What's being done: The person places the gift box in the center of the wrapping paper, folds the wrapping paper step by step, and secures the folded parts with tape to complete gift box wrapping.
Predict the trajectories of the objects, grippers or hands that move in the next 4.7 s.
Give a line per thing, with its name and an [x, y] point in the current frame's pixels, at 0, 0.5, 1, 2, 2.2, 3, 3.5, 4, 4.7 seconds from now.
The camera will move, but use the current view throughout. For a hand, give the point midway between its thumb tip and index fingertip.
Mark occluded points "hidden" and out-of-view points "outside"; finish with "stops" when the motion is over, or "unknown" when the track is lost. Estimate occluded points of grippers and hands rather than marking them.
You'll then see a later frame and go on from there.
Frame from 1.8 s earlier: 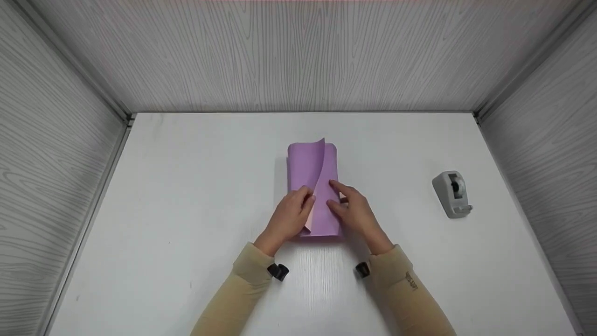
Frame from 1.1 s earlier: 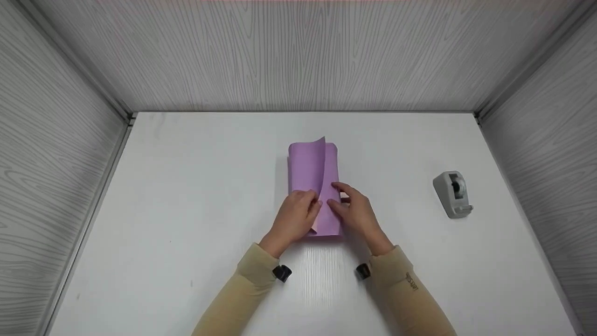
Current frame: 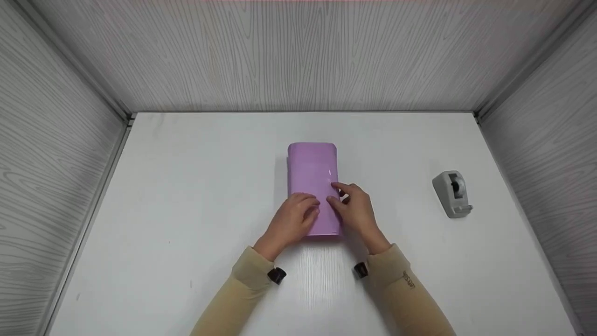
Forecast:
left hand: [314, 202] [299, 192] [298, 190] [305, 195] stops
right hand: [327, 186] [326, 187] [328, 187] [324, 190] [324, 189] [323, 190] [339, 185] [396, 188] [464, 193]

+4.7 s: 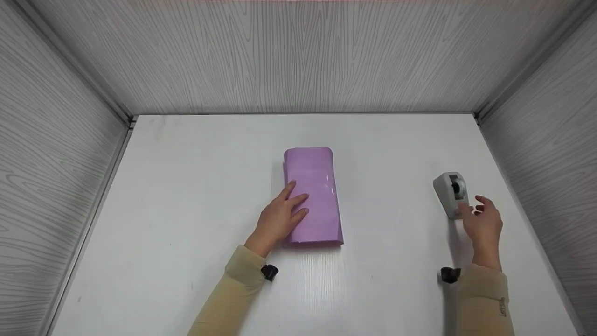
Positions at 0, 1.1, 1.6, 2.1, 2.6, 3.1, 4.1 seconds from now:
right hand: [464, 194] [451, 196] [447, 195] stops

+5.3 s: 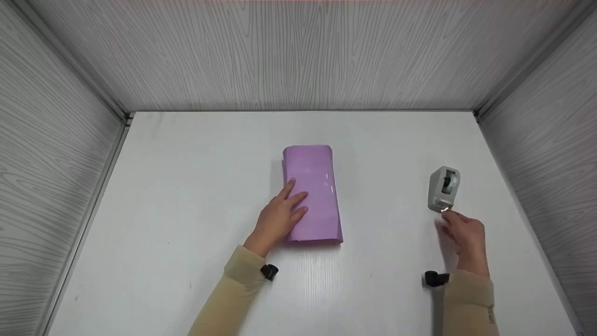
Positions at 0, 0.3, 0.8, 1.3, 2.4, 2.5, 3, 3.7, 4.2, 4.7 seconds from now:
piece of clear tape: [445, 210] [444, 209] [445, 209] [421, 209] [334, 189] [331, 189] [328, 193] stops
right hand: [440, 208] [441, 208] [444, 209] [420, 210] [335, 191] [332, 192] [325, 193] stops

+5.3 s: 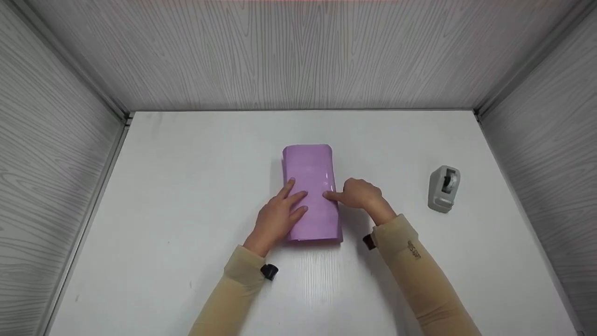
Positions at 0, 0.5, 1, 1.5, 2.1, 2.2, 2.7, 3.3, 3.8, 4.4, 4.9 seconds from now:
gift box in purple wrapping paper: [310, 191] [311, 191] [310, 191] [309, 191] [309, 188] [309, 185] [309, 181] stops
left hand: [303, 196] [303, 196] [303, 195] [299, 196] [293, 199] [293, 197] [292, 193] [290, 197] stops
right hand: [331, 194] [343, 200] [329, 191] [324, 194] [322, 192] [322, 190] [321, 187] [322, 193] stops

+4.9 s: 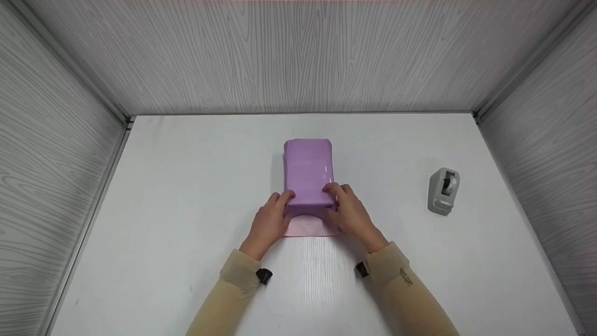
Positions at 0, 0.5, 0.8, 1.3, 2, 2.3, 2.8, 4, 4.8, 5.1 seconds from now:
right hand: [324, 195] [323, 195] [321, 195] [325, 190] [334, 207] [333, 207] [333, 210] [334, 202] [332, 218] [335, 222]

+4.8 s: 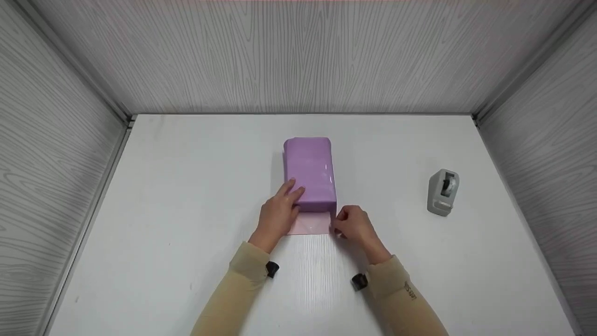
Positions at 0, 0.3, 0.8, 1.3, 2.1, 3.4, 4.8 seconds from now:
right hand: [332, 218] [335, 222] [335, 224] [334, 223] [334, 210] [321, 217] [306, 243]

